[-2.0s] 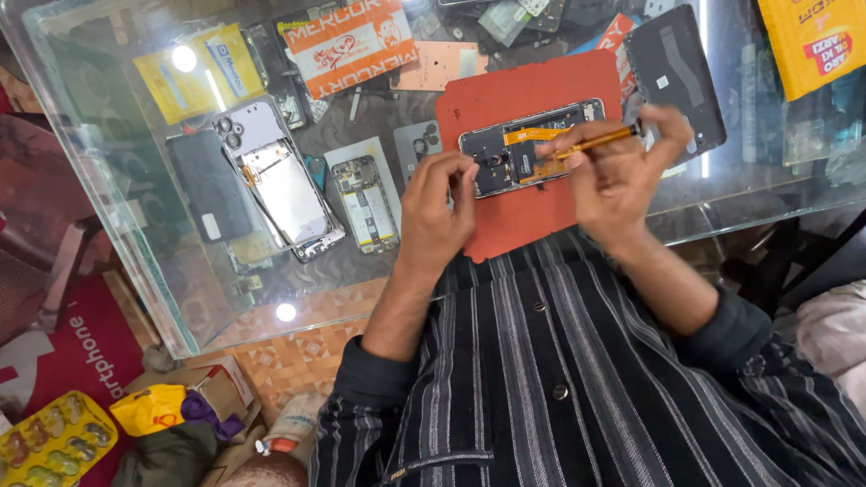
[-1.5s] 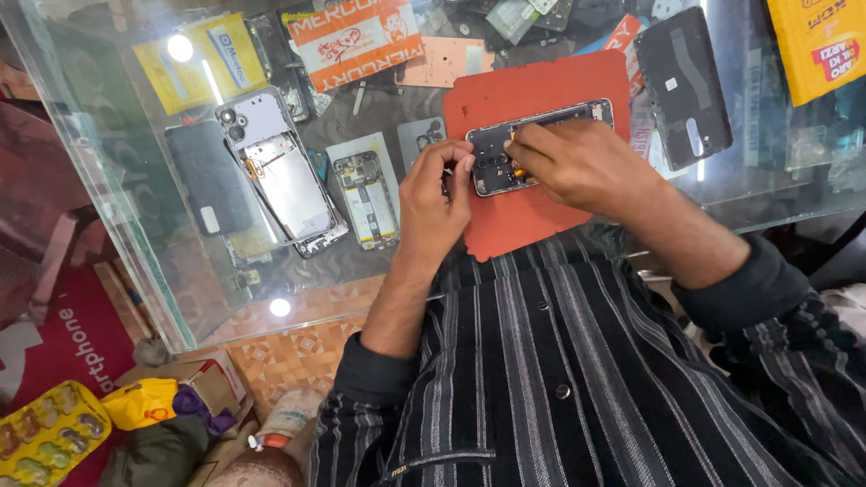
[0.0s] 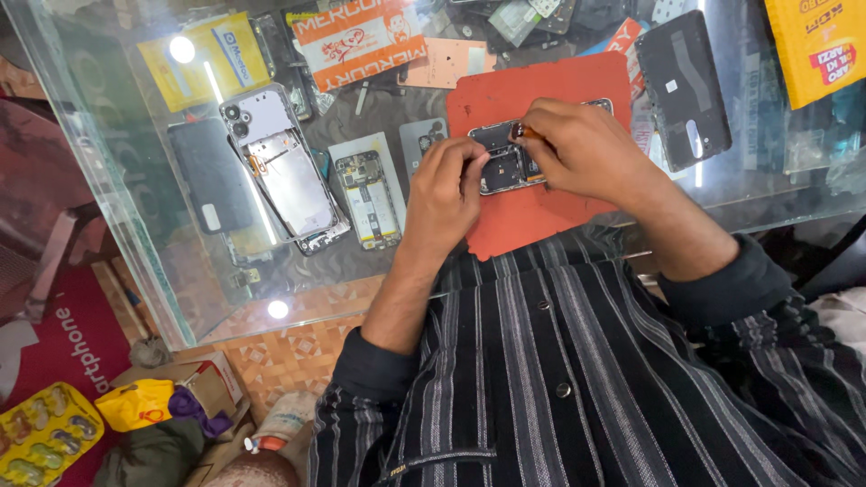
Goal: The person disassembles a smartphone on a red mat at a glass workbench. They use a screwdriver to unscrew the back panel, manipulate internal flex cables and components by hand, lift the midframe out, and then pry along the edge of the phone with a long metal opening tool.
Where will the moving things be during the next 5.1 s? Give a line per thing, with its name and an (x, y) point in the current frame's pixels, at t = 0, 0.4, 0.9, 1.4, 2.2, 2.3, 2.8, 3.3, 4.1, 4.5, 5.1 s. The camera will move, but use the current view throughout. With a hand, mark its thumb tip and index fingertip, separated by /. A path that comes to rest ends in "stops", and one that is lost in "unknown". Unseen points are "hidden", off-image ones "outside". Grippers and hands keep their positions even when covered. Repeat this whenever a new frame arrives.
orange precision screwdriver: (528, 133) (516, 130) outside hidden outside outside outside outside outside outside outside
small oval camera lens cover: (501, 150) (335, 82) hidden hidden hidden hidden hidden hidden hidden hidden hidden
left hand: (493, 119)/(482, 112) (420, 100)/(400, 81) unknown
right hand: (505, 119)/(516, 109) (479, 132)/(488, 114) outside unknown

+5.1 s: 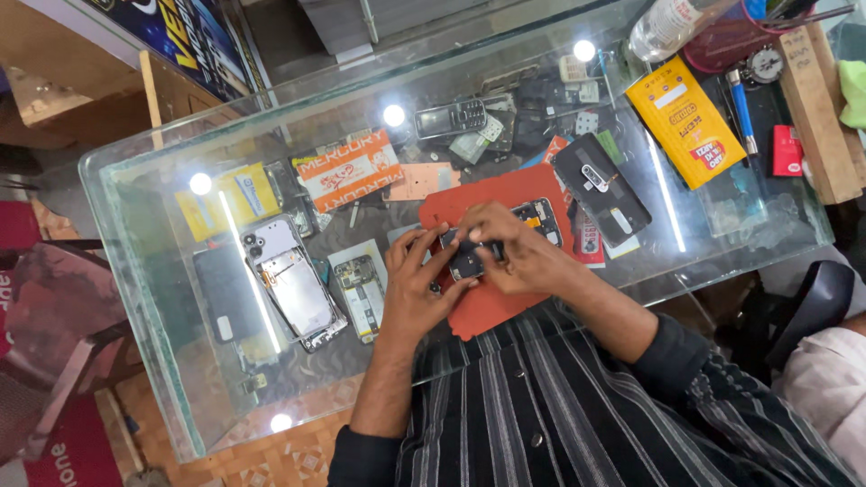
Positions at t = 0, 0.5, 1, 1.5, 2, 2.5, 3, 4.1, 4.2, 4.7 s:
orange precision screwdriver: (501, 245) (525, 245) (541, 215) (558, 198) (577, 184) (552, 198) (534, 213) hidden hidden (541, 215)
left hand: (474, 287)/(455, 246) (490, 281)/(470, 241) (518, 270)/(499, 228) (529, 232)/(526, 221) (529, 223)/(521, 219) (500, 233)/(495, 226) (490, 245)/(485, 238) (530, 268)/(534, 259) (498, 238)/(503, 227) (482, 256)/(481, 249)
right hand: (478, 253)/(479, 238) (502, 243)/(503, 236) (524, 222)/(538, 198) (554, 210)/(578, 177) (567, 200)/(596, 162) (541, 215)/(570, 185) (518, 222)/(544, 199) (527, 225)/(534, 210) (520, 223)/(542, 194) (538, 223)/(543, 208)

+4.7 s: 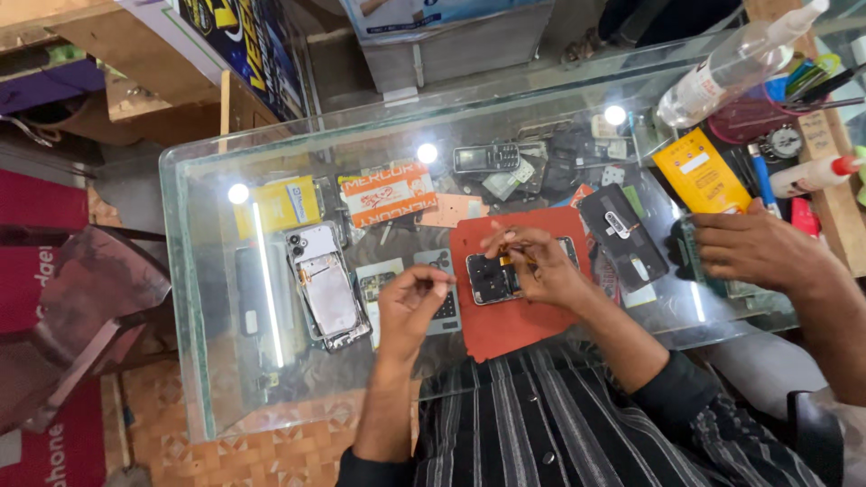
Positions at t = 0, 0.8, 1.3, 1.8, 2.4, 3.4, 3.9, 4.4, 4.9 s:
orange precision screwdriver: (506, 249) (529, 240) (543, 234) (527, 248) (511, 249) (595, 205) (655, 209) (609, 218) (558, 227)
left hand: (440, 285)/(440, 278) (455, 302)/(457, 294) (486, 281)/(493, 279) (497, 258)/(496, 252) (488, 253)/(485, 245) (542, 219)/(545, 204) (619, 221)/(636, 196) (530, 302)/(499, 242) (533, 303)/(502, 244)
right hand: (505, 258)/(506, 241) (508, 249)/(521, 217) (545, 244)/(562, 220) (532, 260)/(534, 247) (525, 253)/(538, 243) (588, 219)/(598, 207) (650, 212)/(659, 210) (604, 225)/(602, 217) (548, 240)/(572, 218)

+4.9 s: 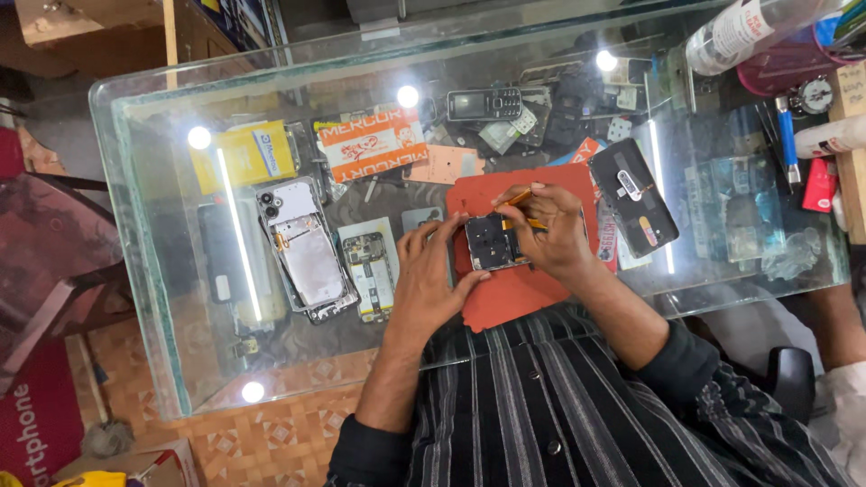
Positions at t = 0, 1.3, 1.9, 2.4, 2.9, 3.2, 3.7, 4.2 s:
orange precision screwdriver: (518, 198) (489, 214) (512, 213) (507, 221) (521, 219) (515, 219) (508, 225) (505, 212)
left hand: (490, 278)/(458, 215) (489, 277)/(450, 213) (503, 285)/(467, 218) (506, 287)/(469, 221) (508, 287)/(474, 221) (508, 287)/(473, 222) (507, 286)/(471, 221) (501, 284)/(485, 236)
right hand: (508, 211)/(533, 189) (492, 227)/(493, 212) (509, 228)/(527, 205) (504, 236)/(516, 220) (511, 228)/(534, 207) (508, 228)/(529, 211) (508, 234)/(513, 225) (491, 219)/(514, 191)

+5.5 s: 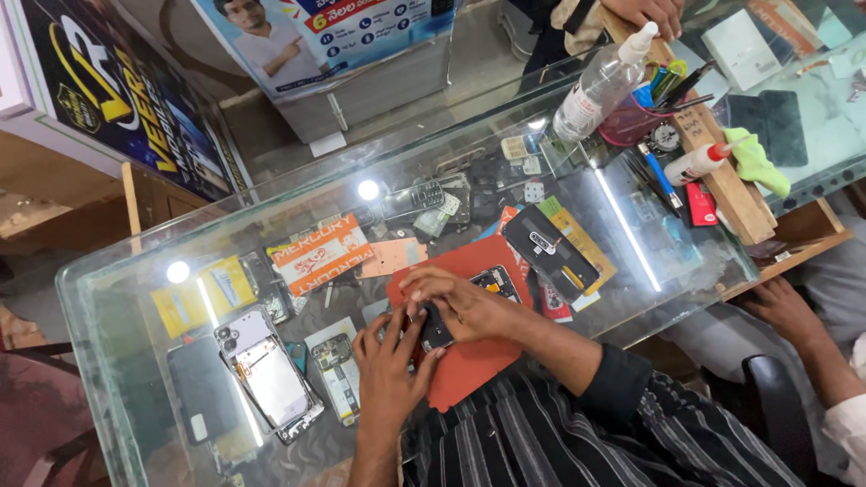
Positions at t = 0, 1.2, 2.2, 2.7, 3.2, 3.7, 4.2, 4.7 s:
orange precision screwdriver: hidden (480, 262) (450, 306) (442, 303) (472, 252) (462, 260) (457, 264) (452, 272)
left hand: (442, 352)/(421, 314) (453, 302)/(447, 295) (433, 321)/(428, 312) (432, 324)/(428, 319) (423, 349)/(410, 347) (449, 292)/(446, 283) (446, 287)/(439, 286) (444, 301)/(438, 300)
right hand: (429, 306)/(418, 300) (476, 277)/(498, 236) (457, 319)/(459, 309) (455, 305)/(448, 290) (467, 267)/(476, 236) (473, 269)/(464, 251) (440, 275)/(440, 244) (455, 278)/(449, 253)

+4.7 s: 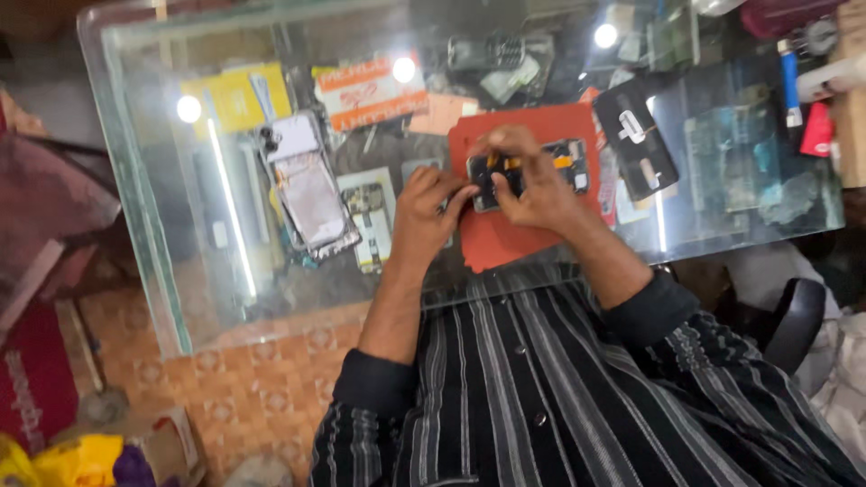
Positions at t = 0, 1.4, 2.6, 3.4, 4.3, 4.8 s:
orange precision screwdriver: (492, 158) (477, 181) (629, 143) (524, 195) (507, 199) (503, 200)
left hand: (472, 190)/(466, 188) (469, 194)/(465, 187) (501, 176)/(496, 152) (490, 247)/(462, 168) stops
right hand: (492, 169)/(498, 133) (493, 187)/(506, 177) (631, 153)/(636, 144) (513, 209)/(540, 190) (493, 212)/(513, 189) (500, 215)/(517, 189)

